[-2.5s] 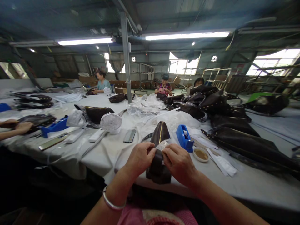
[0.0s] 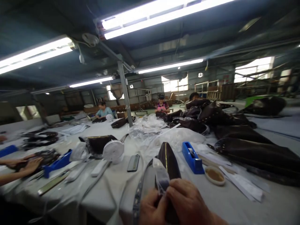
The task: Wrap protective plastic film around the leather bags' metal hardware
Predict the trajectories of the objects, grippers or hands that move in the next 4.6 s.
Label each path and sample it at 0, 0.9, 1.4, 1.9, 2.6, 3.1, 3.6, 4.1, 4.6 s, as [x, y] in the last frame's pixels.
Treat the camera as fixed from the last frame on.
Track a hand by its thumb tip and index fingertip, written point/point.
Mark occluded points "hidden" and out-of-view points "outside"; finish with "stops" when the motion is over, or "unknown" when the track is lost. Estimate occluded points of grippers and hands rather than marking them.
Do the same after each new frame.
short clear plastic sleeve: [161, 175] [164, 186] [167, 185] [167, 188] [173, 170] stops
left hand: [165, 194]/[166, 206] [162, 209]/[166, 205] [165, 206]/[168, 203] [165, 216]/[169, 212] [175, 188]/[179, 191] [172, 202]/[175, 196] [178, 179]/[181, 185] [176, 192]/[179, 204] [175, 190]/[178, 201]
right hand: [171, 193]/[169, 202] [180, 210]/[175, 210] [183, 211]/[178, 210] [180, 210]/[178, 212] [177, 177]/[170, 177] [170, 163]/[168, 164] [170, 160]/[168, 164] [173, 153]/[169, 159] [176, 151]/[170, 154]

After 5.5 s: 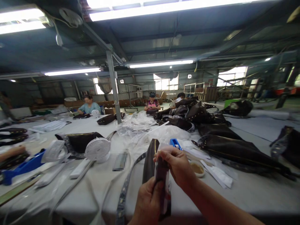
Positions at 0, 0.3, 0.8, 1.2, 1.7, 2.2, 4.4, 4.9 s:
dark brown leather bag with gold zipper: [154, 174] [153, 173] [158, 173] [159, 167] [157, 173] [158, 173] hidden [159, 183]
short clear plastic sleeve: [162, 169] [160, 166] [160, 168] [168, 188] [158, 180] [156, 183] stops
studded strap in long clear plastic sleeve: [124, 193] [124, 193] [124, 193] [124, 193] [128, 186] [127, 192] hidden [136, 178]
left hand: [163, 180]/[168, 193] [160, 179]/[166, 190] [161, 196]/[163, 193] [161, 194]/[160, 204] [132, 193]/[129, 194] [129, 203]/[124, 204] unknown
right hand: [160, 151]/[159, 156] [160, 155]/[155, 156] [157, 166]/[156, 164] [159, 186]/[159, 194] [163, 179]/[162, 179] [170, 189]/[166, 185] unknown

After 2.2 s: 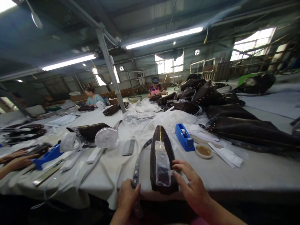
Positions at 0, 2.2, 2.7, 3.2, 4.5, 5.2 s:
dark brown leather bag with gold zipper: [163, 159] hidden [166, 165] [165, 167] [160, 155] [159, 152]
studded strap in long clear plastic sleeve: [136, 174] hidden [143, 162] [145, 162] [150, 141] [149, 138]

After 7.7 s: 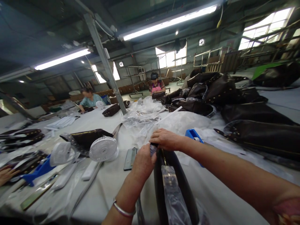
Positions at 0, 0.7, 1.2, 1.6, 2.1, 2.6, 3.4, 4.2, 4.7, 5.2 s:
dark brown leather bag with gold zipper: [173, 186] [175, 188] [177, 190] [177, 191] [179, 193] [178, 189] [179, 189] [178, 185] [179, 182] [176, 179]
studded strap in long clear plastic sleeve: [140, 203] [142, 202] [153, 156] [153, 156] [156, 157] [150, 206] [162, 152] [162, 150] [146, 182] [153, 180]
left hand: [154, 152]/[154, 149] [155, 153]/[155, 150] [157, 156]/[151, 154] [158, 155]/[152, 151] [158, 156]/[155, 156] [158, 155]/[158, 157] [164, 154]/[160, 149] [164, 160]/[160, 146] [159, 147]/[153, 142] [163, 133]/[163, 130]
right hand: [157, 148]/[150, 145] [158, 149]/[155, 150] [160, 150]/[157, 149] [161, 150]/[156, 148] [161, 153]/[158, 151] [165, 148]/[160, 145] [162, 142]/[162, 144] [166, 133]/[166, 134] unknown

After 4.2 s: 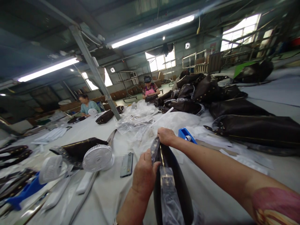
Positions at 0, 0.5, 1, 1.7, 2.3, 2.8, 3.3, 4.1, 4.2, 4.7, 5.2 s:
dark brown leather bag with gold zipper: [172, 184] [171, 181] [170, 179] [169, 177] [168, 177] [168, 177] [169, 178] [169, 176] [169, 176] [169, 176] [171, 180]
studded strap in long clear plastic sleeve: [155, 152] [139, 185] [148, 183] [142, 182] [147, 173] [151, 174] [151, 178] stops
left hand: [156, 161]/[152, 149] [150, 150]/[145, 145] [154, 135]/[154, 133] [156, 131]/[155, 134] [157, 126]/[154, 127] [161, 129]/[160, 130] [163, 140]/[163, 141] [161, 135]/[158, 137] stops

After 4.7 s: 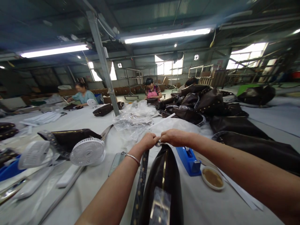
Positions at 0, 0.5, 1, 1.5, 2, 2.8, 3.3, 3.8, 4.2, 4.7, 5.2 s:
dark brown leather bag with gold zipper: [163, 186] [164, 190] [165, 188] [164, 191] [165, 191] [162, 193] [162, 197] [163, 189] [156, 188] outside outside
studded strap in long clear plastic sleeve: [142, 181] [143, 182] [143, 182] [143, 183] [142, 183] [134, 192] [135, 193] [141, 181] [129, 192] outside hidden
right hand: [167, 142]/[165, 147] [168, 144]/[166, 149] [169, 141]/[168, 148] [164, 144]/[163, 147] [167, 147]/[169, 149] [163, 147]/[166, 151] [159, 146]/[161, 149] [157, 130]/[154, 132] [157, 148]/[154, 139] outside unknown

